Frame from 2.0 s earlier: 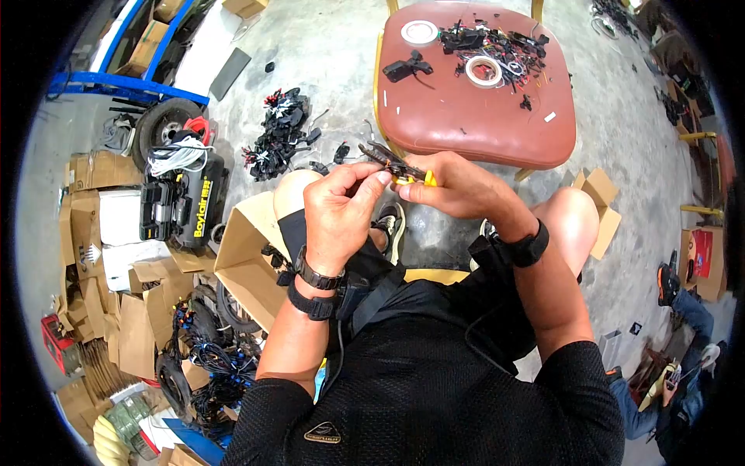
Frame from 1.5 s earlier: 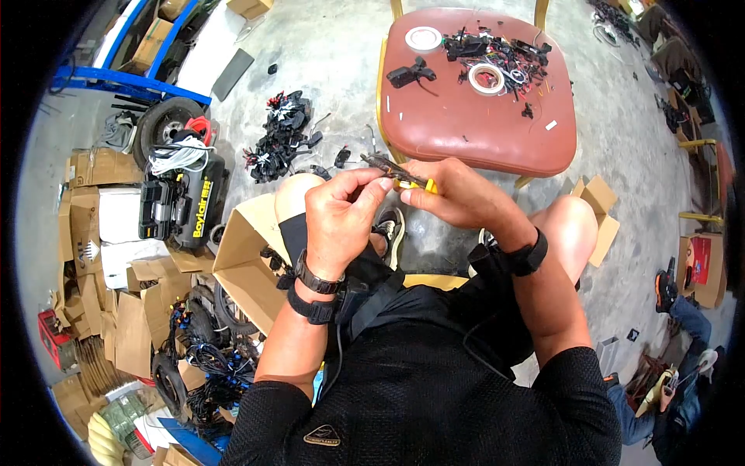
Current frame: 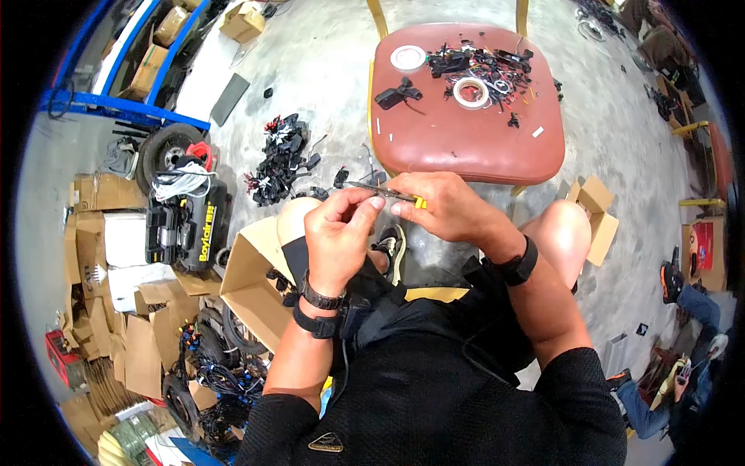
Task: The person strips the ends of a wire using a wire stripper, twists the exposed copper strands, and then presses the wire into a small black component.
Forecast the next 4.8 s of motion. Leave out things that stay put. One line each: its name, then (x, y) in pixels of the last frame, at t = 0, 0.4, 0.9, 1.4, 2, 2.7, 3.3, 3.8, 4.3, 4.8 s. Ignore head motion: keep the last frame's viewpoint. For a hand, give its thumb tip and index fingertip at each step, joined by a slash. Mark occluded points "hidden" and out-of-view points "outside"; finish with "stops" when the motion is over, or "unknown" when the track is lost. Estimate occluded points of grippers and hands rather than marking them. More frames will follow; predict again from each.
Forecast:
yellow-handled wire stripper: (405, 197) (411, 205) (411, 210) (408, 206) (410, 195) (454, 140) (485, 44) (462, 83) (448, 83) (503, 93)
short black wire with red-tipped connector: (380, 197) (373, 210) (369, 213) (368, 209) (369, 197) hidden hidden (410, 83) (410, 104) (402, 84)
left hand: (378, 202)/(376, 198) (391, 215)/(379, 205) (393, 213)/(373, 217) (394, 208)/(368, 218) (384, 193)/(374, 201) (390, 179)/(374, 195) (427, 66)/(424, 65) (399, 79)/(402, 75) (402, 101)/(408, 77) (401, 91)/(410, 83)
right hand: (397, 209)/(391, 190) (401, 214)/(399, 195) (399, 223)/(395, 204) (398, 221)/(392, 202) (396, 206)/(391, 194) (428, 144)/(420, 146) (471, 53)/(465, 50) (452, 91)/(444, 90) (463, 77)/(434, 88) (503, 107)/(517, 89)

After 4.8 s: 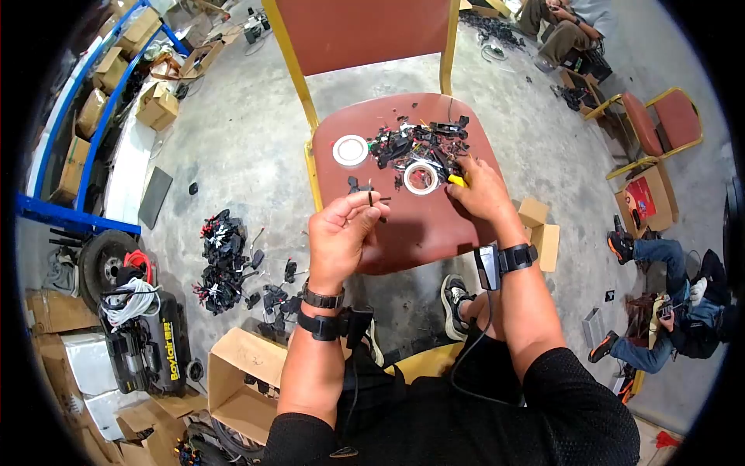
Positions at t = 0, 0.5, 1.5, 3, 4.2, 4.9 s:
yellow-handled wire stripper: (452, 172) (456, 174) (468, 179) stops
short black wire with red-tipped connector: (371, 200) (413, 203) (416, 217) (408, 223) hidden (405, 230)
left hand: (373, 210)/(378, 197) (408, 218)/(408, 206) (413, 227)/(413, 218) (397, 226)/(398, 219) (402, 230)/(401, 224) (393, 233)/(393, 226)
right hand: (454, 186)/(461, 163) (432, 195)/(424, 162) (428, 197)/(419, 187) (424, 214)/(411, 196) (422, 211)/(417, 194) (423, 218)/(409, 204)

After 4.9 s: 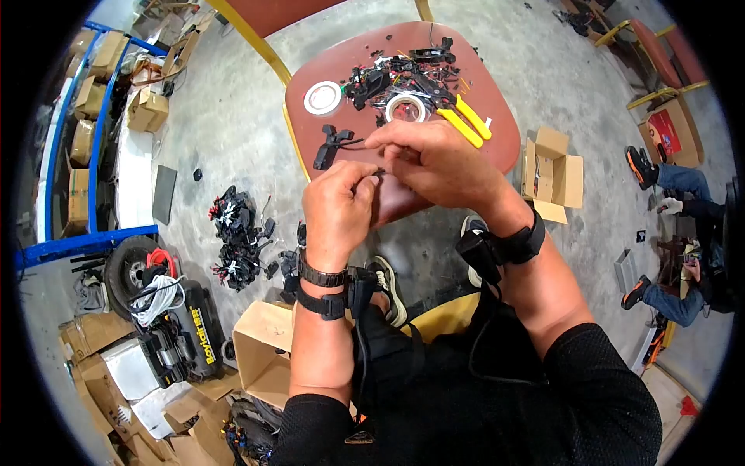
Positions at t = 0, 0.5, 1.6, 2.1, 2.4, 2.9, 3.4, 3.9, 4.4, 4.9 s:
short black wire with red-tipped connector: (381, 174) (379, 170) (365, 175) (373, 179) (374, 166) (352, 150) (366, 153) (397, 160) (383, 162) (361, 148)
left hand: (370, 180)/(370, 172) (385, 175)/(385, 171) (374, 165)/(363, 168) (378, 171)/(373, 168) (367, 163)/(370, 151) (348, 157)/(342, 138) (357, 169)/(351, 153) (393, 179)/(392, 153) (383, 164)/(381, 150) (336, 149)/(339, 125)
right hand: (399, 157)/(376, 142) (391, 148)/(376, 126) (390, 145)/(371, 115) (384, 148)/(365, 123) (385, 153)/(368, 129) (385, 165)/(363, 147) (401, 127)/(388, 118) (410, 121)/(400, 108) (393, 149)/(379, 127) (392, 168)/(374, 150)

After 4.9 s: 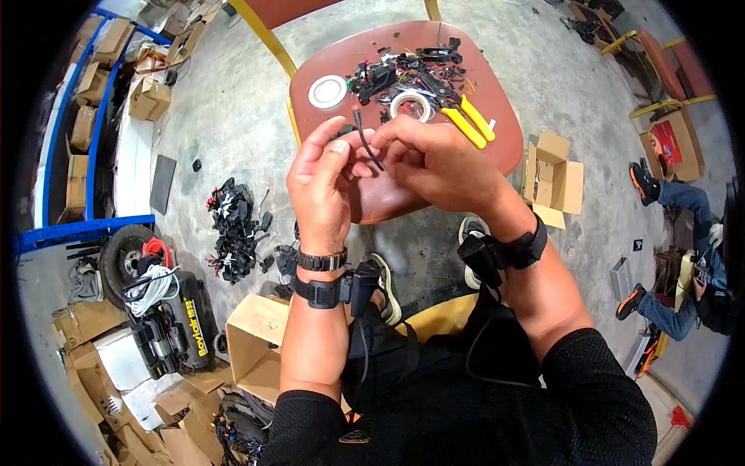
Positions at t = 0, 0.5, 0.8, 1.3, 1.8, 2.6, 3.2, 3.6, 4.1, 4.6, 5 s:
short black wire with red-tipped connector: (365, 142) (398, 162) (394, 135) (366, 143) (404, 155) (390, 159) (395, 153) (402, 171) (376, 162) (382, 154) (380, 154)
left hand: (340, 142)/(344, 118) (370, 151)/(397, 149) (360, 141)/(379, 123) (295, 143)/(336, 105) (360, 143)/(382, 128) (297, 148)/(361, 121) (397, 162)/(394, 141) (392, 160)/(398, 155) (363, 149)/(366, 145) (383, 160)/(385, 157) (383, 163)/(380, 157)
right hand: (395, 163)/(379, 145) (412, 120)/(406, 110) (407, 122)/(402, 112) (403, 145)/(396, 139) (421, 109)/(418, 99) (412, 132)/(407, 127) (400, 133)/(396, 113) (394, 139)/(391, 120) (403, 129)/(396, 116) (388, 150)/(374, 132) (392, 149)/(386, 139)

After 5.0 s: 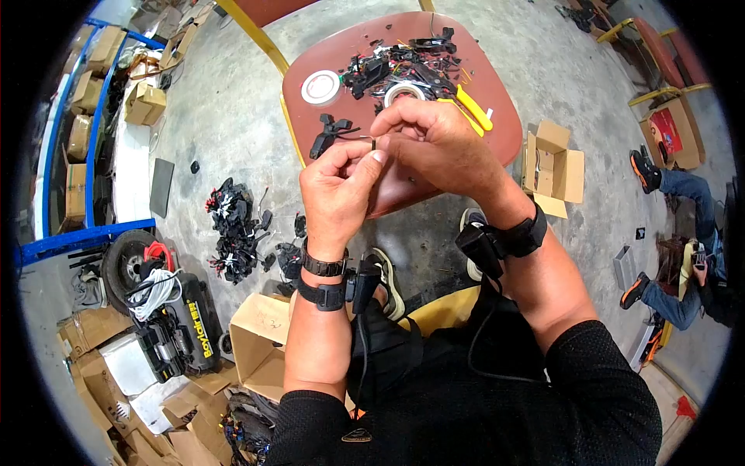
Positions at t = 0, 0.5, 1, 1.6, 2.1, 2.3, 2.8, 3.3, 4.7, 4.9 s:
short black wire with red-tipped connector: (375, 148) (375, 150) (377, 151) (376, 171) (372, 164) (378, 154) (376, 151) stops
right hand: (386, 142)/(380, 132) (395, 124)/(385, 115) (391, 144)/(385, 134) (384, 142)/(379, 137) (386, 134)/(377, 119) (383, 145)/(374, 128) (384, 143)/(376, 132) (386, 145)/(378, 137) (385, 147)/(377, 135) (393, 137)/(382, 119)

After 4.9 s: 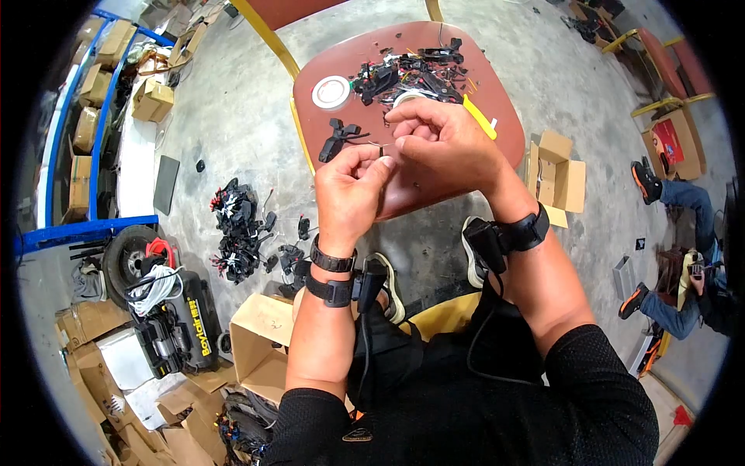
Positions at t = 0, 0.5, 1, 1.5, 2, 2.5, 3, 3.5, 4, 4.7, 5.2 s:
short black wire with red-tipped connector: (382, 155) (383, 157) (387, 160) (379, 143) (400, 137) (388, 137) (378, 129) (388, 135) stops
small black plastic component with cable: (336, 139) (336, 139) (336, 139) (336, 139) (336, 139) (332, 139) (348, 149) (355, 181) (358, 177) (364, 172) (356, 184)
left hand: (390, 160)/(386, 157) (389, 164)/(386, 159) (392, 147)/(387, 144) (375, 125)/(371, 122) (309, 140)/(303, 133) (331, 151)/(325, 136) (330, 147)/(329, 130) (329, 142)/(338, 139) (332, 135)/(341, 136) (339, 132)/(346, 135) (342, 129)/(345, 130)
right hand: (402, 143)/(392, 126) (395, 151)/(393, 150) (409, 128)/(408, 128) (402, 157)/(400, 154) (406, 152)/(423, 146) (403, 150)/(411, 145) (380, 141)/(378, 109) (363, 189)/(368, 172) (368, 192)/(371, 167) (460, 119)/(470, 105) (465, 104)/(469, 82)

